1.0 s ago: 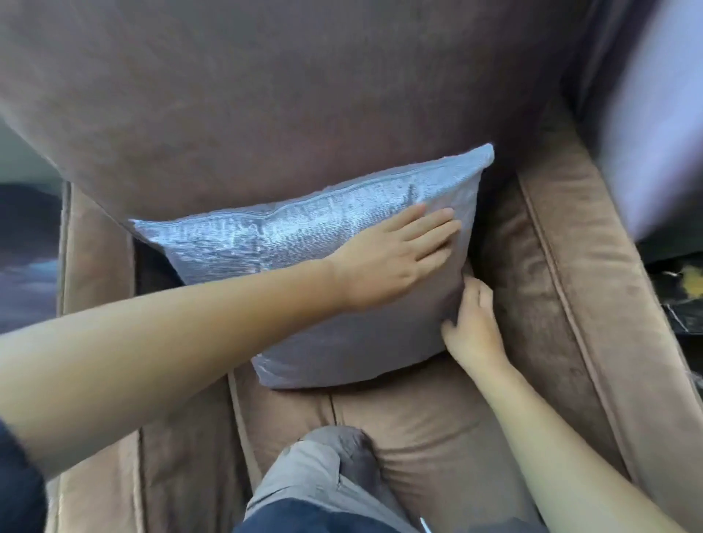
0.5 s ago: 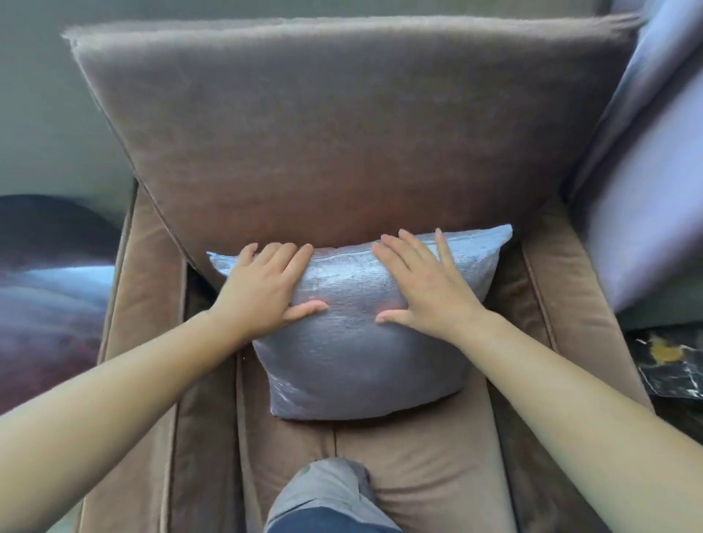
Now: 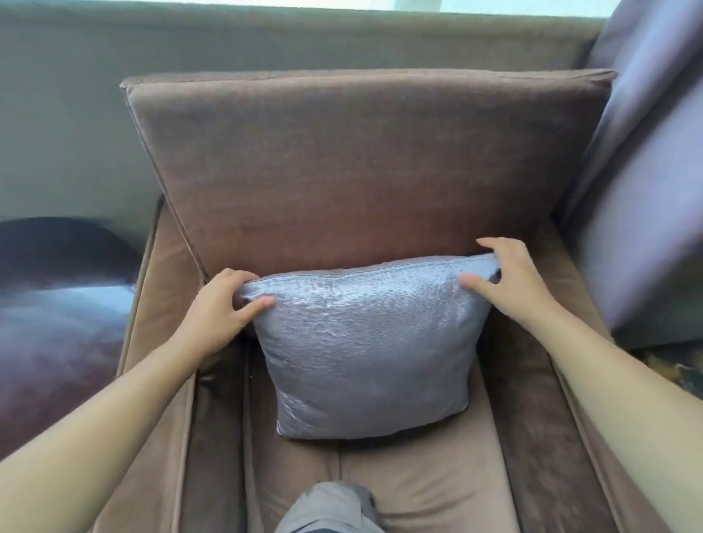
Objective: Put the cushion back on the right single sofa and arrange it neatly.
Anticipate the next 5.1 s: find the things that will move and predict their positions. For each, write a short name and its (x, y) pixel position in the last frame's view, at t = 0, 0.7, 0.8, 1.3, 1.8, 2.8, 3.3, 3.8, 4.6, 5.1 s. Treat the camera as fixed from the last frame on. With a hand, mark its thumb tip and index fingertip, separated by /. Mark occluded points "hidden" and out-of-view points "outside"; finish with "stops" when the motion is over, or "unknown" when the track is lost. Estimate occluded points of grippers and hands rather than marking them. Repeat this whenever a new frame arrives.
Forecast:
silver-grey square cushion: (368, 346) (375, 348) (375, 349) (369, 340) (361, 338) (356, 339) (365, 343) (367, 338) (392, 343) (371, 352)
left hand: (273, 300)/(260, 285) (245, 287)/(241, 294) (249, 287)/(247, 292) (272, 418)/(283, 406) (285, 437)/(283, 425) (378, 454)/(373, 449) (512, 301)/(510, 258) (509, 259)/(475, 255) (454, 295)/(447, 262) (328, 318)/(283, 287)
right hand: (460, 274)/(478, 244) (509, 255)/(509, 267) (513, 259)/(512, 268) (299, 293)/(305, 274) (252, 275)/(274, 283) (384, 296)/(384, 279) (463, 356)/(468, 349) (455, 401)/(449, 399) (480, 319)/(499, 316) (410, 313)/(449, 276)

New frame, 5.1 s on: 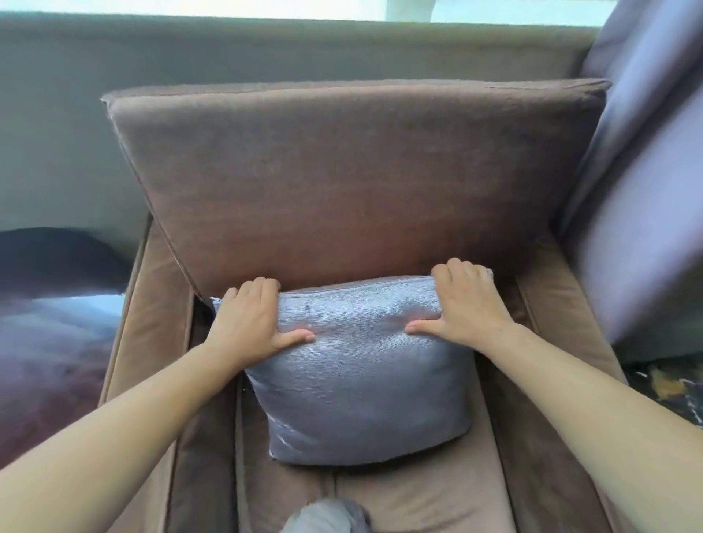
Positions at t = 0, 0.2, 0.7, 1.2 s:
left hand: (318, 333)/(273, 301) (326, 329)/(279, 298) (289, 338)/(207, 319) (313, 358)/(269, 341)
right hand: (402, 328)/(443, 288) (410, 325)/(460, 292) (425, 324)/(504, 302) (423, 345)/(479, 318)

